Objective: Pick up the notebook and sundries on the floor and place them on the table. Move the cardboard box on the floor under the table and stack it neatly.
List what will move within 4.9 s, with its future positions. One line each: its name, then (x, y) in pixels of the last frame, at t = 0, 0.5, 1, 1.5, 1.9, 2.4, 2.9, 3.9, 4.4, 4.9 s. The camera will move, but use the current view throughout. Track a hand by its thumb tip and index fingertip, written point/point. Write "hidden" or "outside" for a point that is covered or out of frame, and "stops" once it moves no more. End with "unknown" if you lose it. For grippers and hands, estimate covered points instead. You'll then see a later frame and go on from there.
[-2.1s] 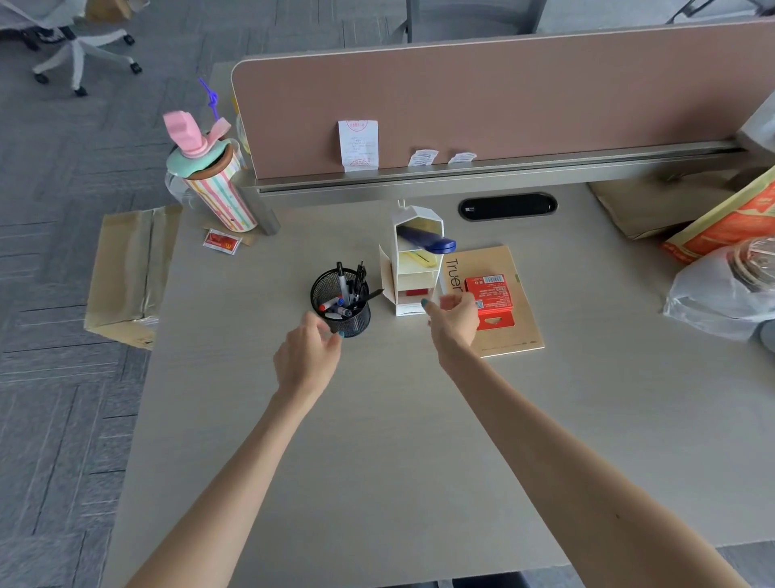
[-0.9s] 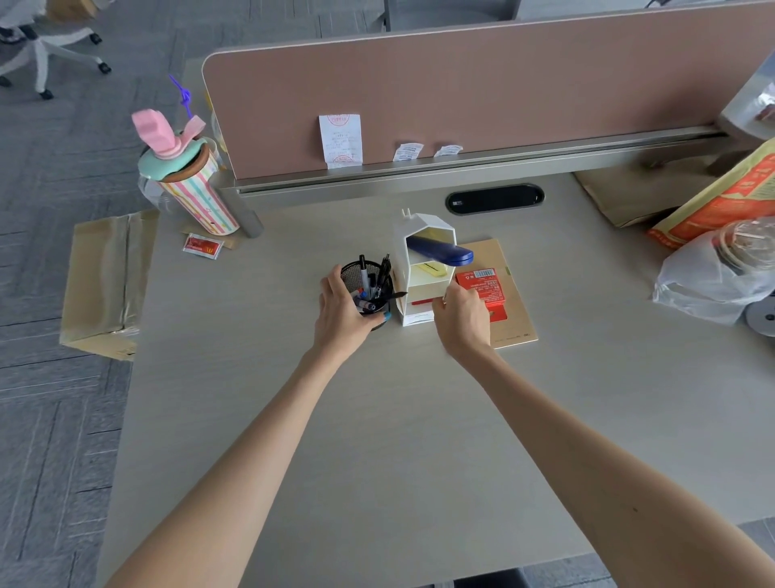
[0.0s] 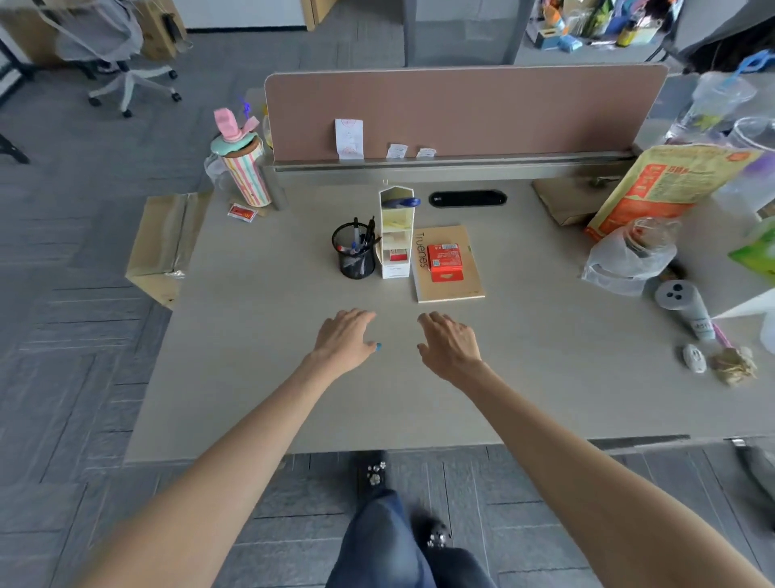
left hand: (377, 339)/(373, 310) (370, 406)/(390, 373) (371, 566)/(411, 549) outside outside outside outside outside unknown
right hand: (422, 339)/(424, 320) (413, 426)/(426, 390) outside outside outside outside outside outside unknown

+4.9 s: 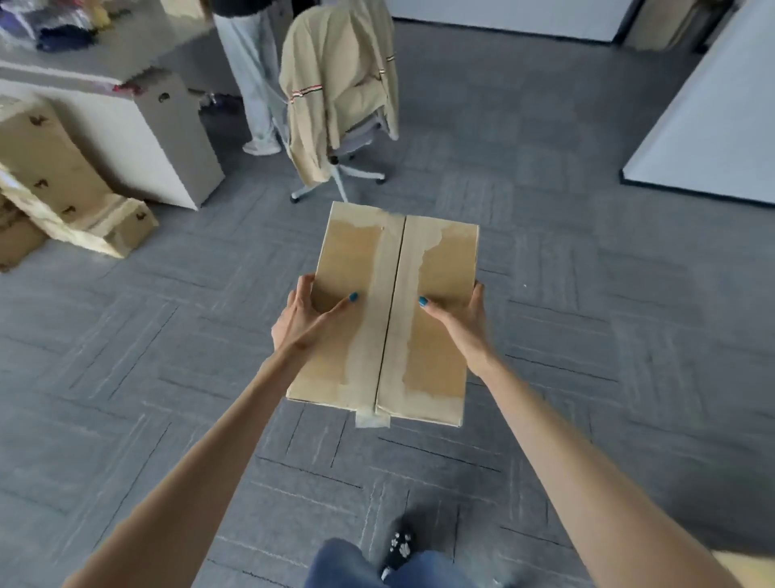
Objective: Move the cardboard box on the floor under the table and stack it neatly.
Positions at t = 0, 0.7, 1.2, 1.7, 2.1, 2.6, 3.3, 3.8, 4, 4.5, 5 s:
cardboard box with torn tape marks: (387, 315) (670, 313) outside (715, 533) (623, 559) (594, 564) (596, 556) (606, 559) (608, 562) (623, 575) (623, 575)
left hand: (354, 296)/(322, 280) (672, 268)/(648, 245) outside (743, 512)/(761, 498) (645, 544)/(665, 537) (618, 549)/(635, 541) (563, 513)/(589, 536) (562, 533)/(588, 551) (560, 533)/(586, 552) (607, 526)/(629, 547) (729, 488)/(757, 517)
right hand: (421, 303)/(456, 282) (735, 321)/outside outside (730, 561)/outside (624, 579)/outside (602, 586)/outside (545, 567)/(590, 583) outside outside (581, 571)/(614, 567) (693, 519)/(723, 547)

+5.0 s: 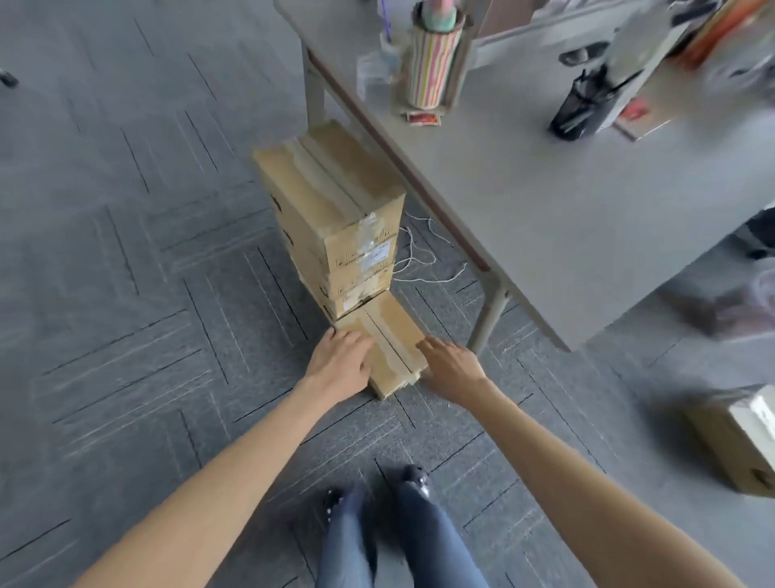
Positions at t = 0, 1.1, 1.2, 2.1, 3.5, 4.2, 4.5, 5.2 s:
cardboard box with shiny clear tape: (741, 436) (741, 436) (741, 436) (741, 436) (746, 435) outside outside outside
left hand: (371, 360)/(375, 332) outside outside outside (767, 427)/(750, 398) outside outside outside
right hand: (418, 374)/(418, 344) outside outside outside outside outside outside outside

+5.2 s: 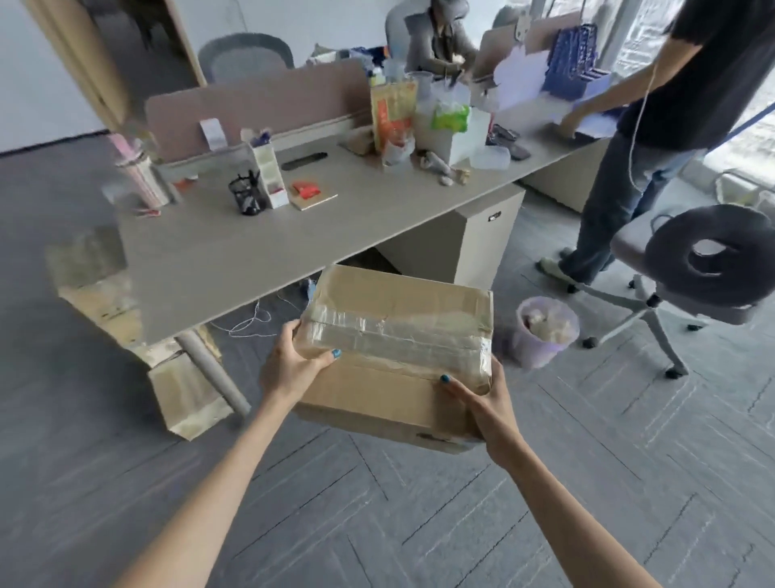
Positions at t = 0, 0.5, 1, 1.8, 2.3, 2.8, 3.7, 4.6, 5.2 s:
cardboard box with shiny clear tape: (395, 356) (87, 443) outside outside outside (53, 356) (154, 376) (150, 381) (158, 378)
left hand: (336, 353)/(302, 322) outside outside outside outside (24, 340)/(40, 316) (131, 364)/(136, 342) (113, 370)/(135, 369) (129, 364)/(148, 362)
right hand: (444, 379)/(473, 349) (132, 448)/(173, 406) outside/(9, 365) outside/(4, 285) outside/(11, 317) (39, 377)/(81, 373) (147, 394)/(172, 389) (144, 394)/(177, 389) (151, 390)/(184, 386)

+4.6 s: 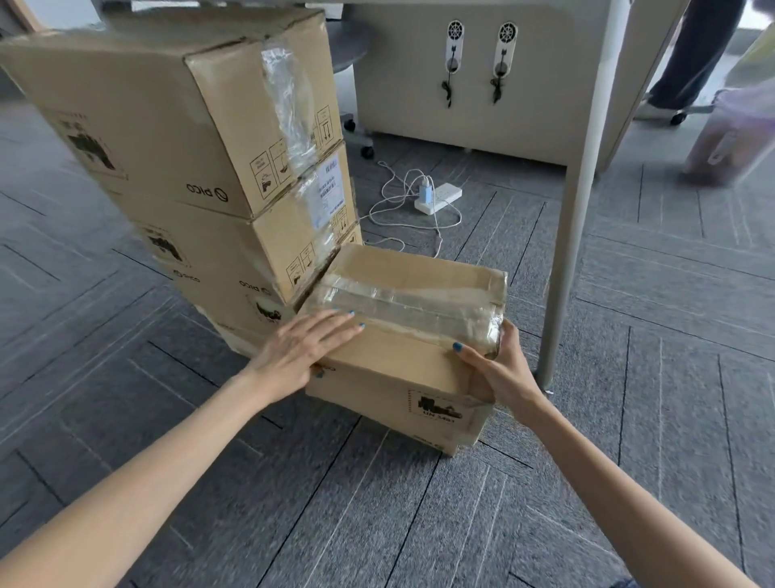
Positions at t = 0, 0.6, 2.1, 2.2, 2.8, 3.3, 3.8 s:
cardboard box with shiny clear tape: (403, 337) (413, 325) (404, 316) stops
left hand: (294, 356)/(357, 324) (318, 331)/(377, 300) (329, 373)/(314, 356) (333, 375)/(316, 356) (325, 372)/(312, 361) (332, 374)/(307, 358) (366, 416)/(367, 377)
right hand: (449, 348)/(489, 318) (462, 329)/(496, 307) (441, 422)/(469, 375) (441, 423)/(470, 378) (442, 423)/(467, 389) (446, 425)/(472, 385) (463, 423)/(490, 382)

